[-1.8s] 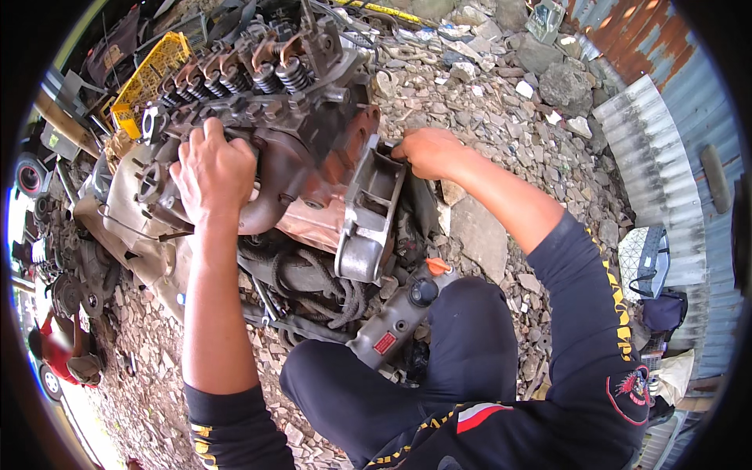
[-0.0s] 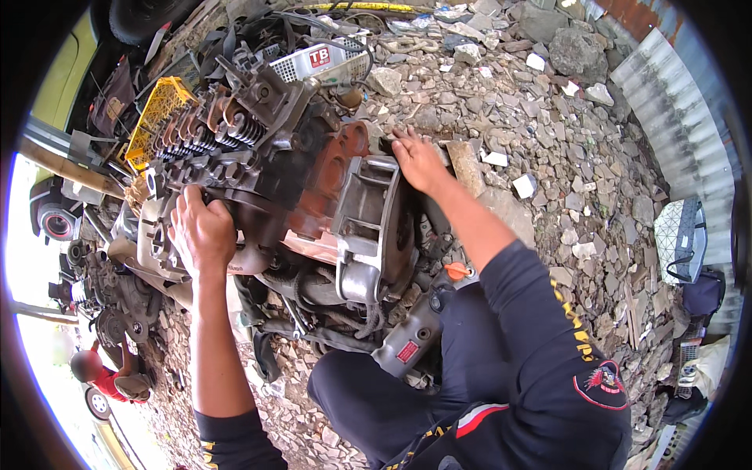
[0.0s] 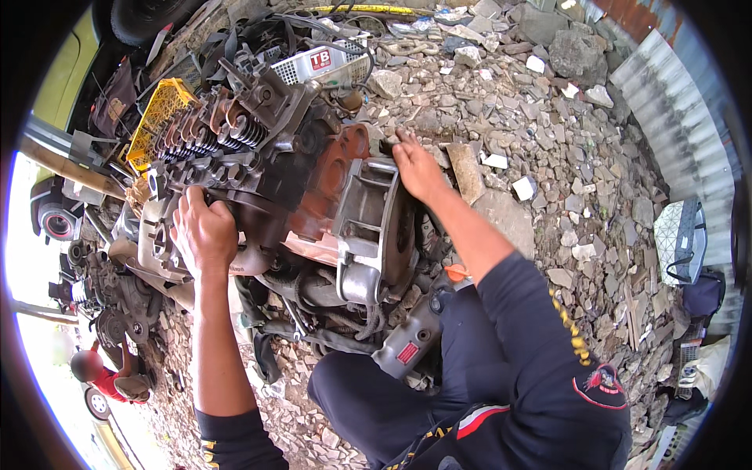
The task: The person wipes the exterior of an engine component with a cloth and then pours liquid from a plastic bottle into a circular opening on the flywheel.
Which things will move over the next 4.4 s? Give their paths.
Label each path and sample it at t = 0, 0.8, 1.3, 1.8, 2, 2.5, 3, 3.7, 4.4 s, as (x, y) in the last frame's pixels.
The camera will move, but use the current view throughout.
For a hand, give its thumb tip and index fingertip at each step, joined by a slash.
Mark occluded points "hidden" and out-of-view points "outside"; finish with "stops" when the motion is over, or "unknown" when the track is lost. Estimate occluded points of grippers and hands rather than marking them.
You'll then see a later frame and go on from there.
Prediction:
dark grey-green cloth: (430, 194) (407, 167) (392, 158) (412, 206) (403, 191) (399, 188) (374, 187) (371, 189) (372, 207)
right hand: (392, 154)/(387, 150) (378, 189)/(355, 155) (388, 171)/(393, 150) (379, 217)/(402, 195) (384, 187)/(405, 174) (390, 194)/(406, 177) (368, 217)/(374, 198) (367, 222)/(372, 207) (386, 219)/(391, 215)

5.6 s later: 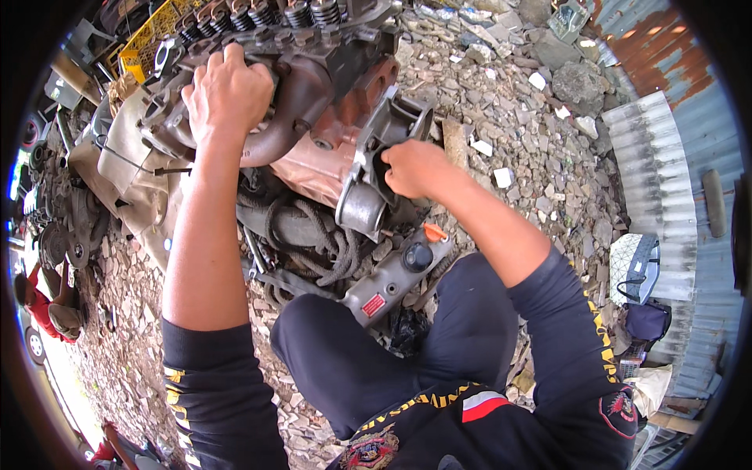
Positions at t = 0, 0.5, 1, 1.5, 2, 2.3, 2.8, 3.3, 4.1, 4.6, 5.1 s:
dark grey-green cloth: (383, 174) (415, 181) (416, 175) (415, 204) (412, 212) (416, 203) (365, 177) (366, 167) (360, 125) (373, 118) (399, 197)
right hand: (396, 172)/(393, 169) (433, 157)/(431, 156) (414, 162)/(416, 158) (433, 170)/(422, 164) (413, 168)/(396, 157) (411, 165)/(401, 159) (381, 195)/(364, 185) (376, 187)/(360, 177) (367, 134)/(372, 120) (376, 115)/(379, 102) (369, 131)/(368, 125)

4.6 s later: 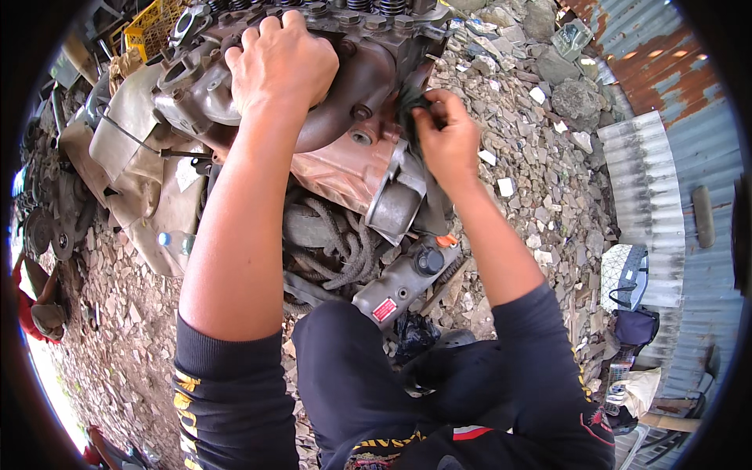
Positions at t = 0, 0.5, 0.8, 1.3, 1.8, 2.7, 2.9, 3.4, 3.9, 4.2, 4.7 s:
dark grey-green cloth: (415, 117) (429, 200) (447, 161) (423, 114) (417, 110) (444, 139) (446, 135) (453, 143) (442, 100) (428, 98) (415, 71)
left hand: (310, 36)/(286, 28) (302, 41)/(278, 33) (303, 41)/(280, 34) (302, 42)/(279, 33) (290, 42)/(268, 35) (298, 44)/(275, 38) (297, 44)/(275, 36) (295, 45)/(272, 39) (295, 45)/(273, 39) (298, 44)/(276, 37) (302, 41)/(279, 33)
right hand: (419, 115)/(423, 103) (406, 131)/(402, 124) (447, 83)/(440, 73) (430, 82)/(431, 73) (428, 71)/(420, 45) (442, 62)/(429, 50) (445, 62)/(434, 49) (456, 78)/(448, 67) (453, 42)/(454, 32) (438, 52)/(440, 52) (409, 85)/(407, 84)

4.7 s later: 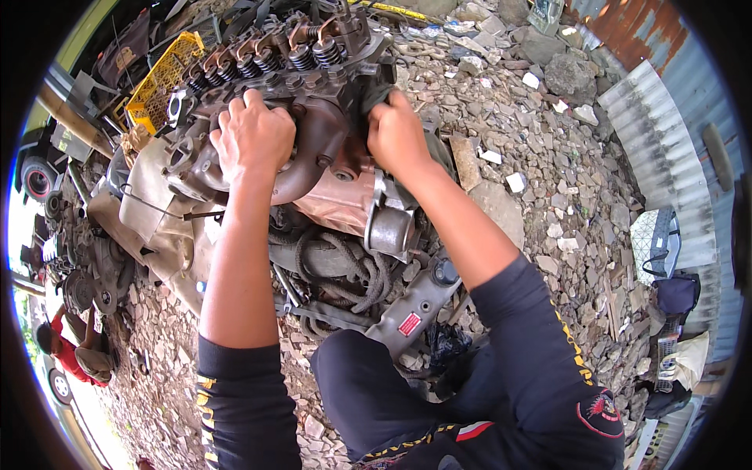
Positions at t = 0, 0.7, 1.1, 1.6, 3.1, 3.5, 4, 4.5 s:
dark grey-green cloth: (375, 103) (344, 132) (346, 123) (336, 116) (367, 199) (351, 182) (327, 150) (346, 149)
right hand: (372, 118)/(371, 117) (362, 161)/(349, 149) (366, 138)/(366, 135) (349, 147)/(333, 126) (338, 138)/(332, 129) (329, 149)/(325, 141) (326, 150)/(324, 143) (348, 152)/(345, 138)

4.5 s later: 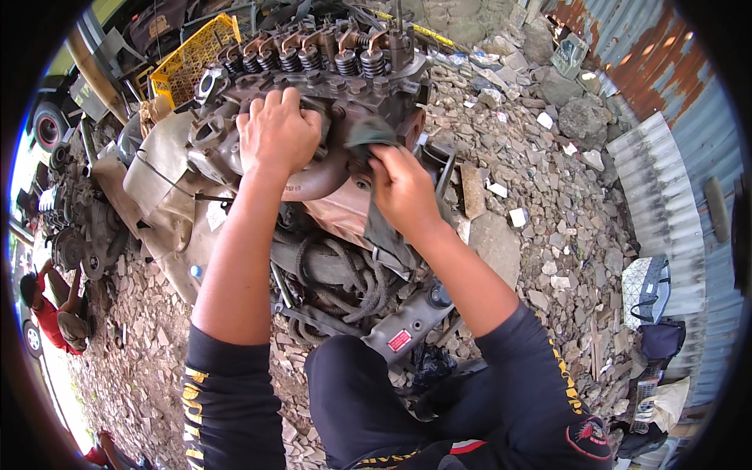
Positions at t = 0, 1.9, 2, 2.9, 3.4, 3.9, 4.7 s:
dark grey-green cloth: (374, 159) (425, 147) (430, 142) (422, 118) (416, 156) (415, 171) (457, 202)
right hand: (375, 162)/(375, 148) (443, 104)/(438, 99) (442, 94)/(438, 88) (411, 147)/(406, 135) (423, 182)/(406, 169) (431, 200)/(411, 188) (451, 205)/(451, 189)

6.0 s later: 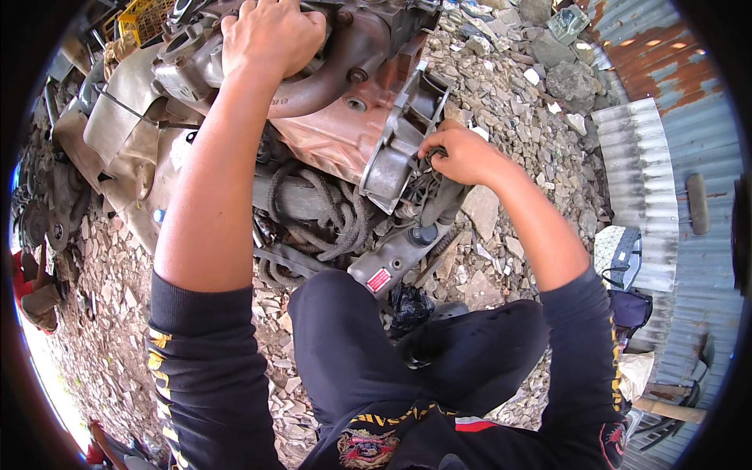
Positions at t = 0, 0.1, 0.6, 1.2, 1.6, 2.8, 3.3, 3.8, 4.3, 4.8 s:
dark grey-green cloth: (442, 194) (438, 193) (410, 209) (428, 195) (415, 209) (417, 209) (429, 212) (431, 216) (407, 220) (404, 214)
right hand: (435, 160)/(424, 156) (432, 157)/(421, 147) (397, 153)/(402, 143) (415, 151)/(412, 146) (399, 158)/(397, 147) (405, 162)/(398, 149) (422, 164)/(406, 154) (420, 173)/(412, 159) (392, 183)/(379, 167) (391, 157)/(396, 148)

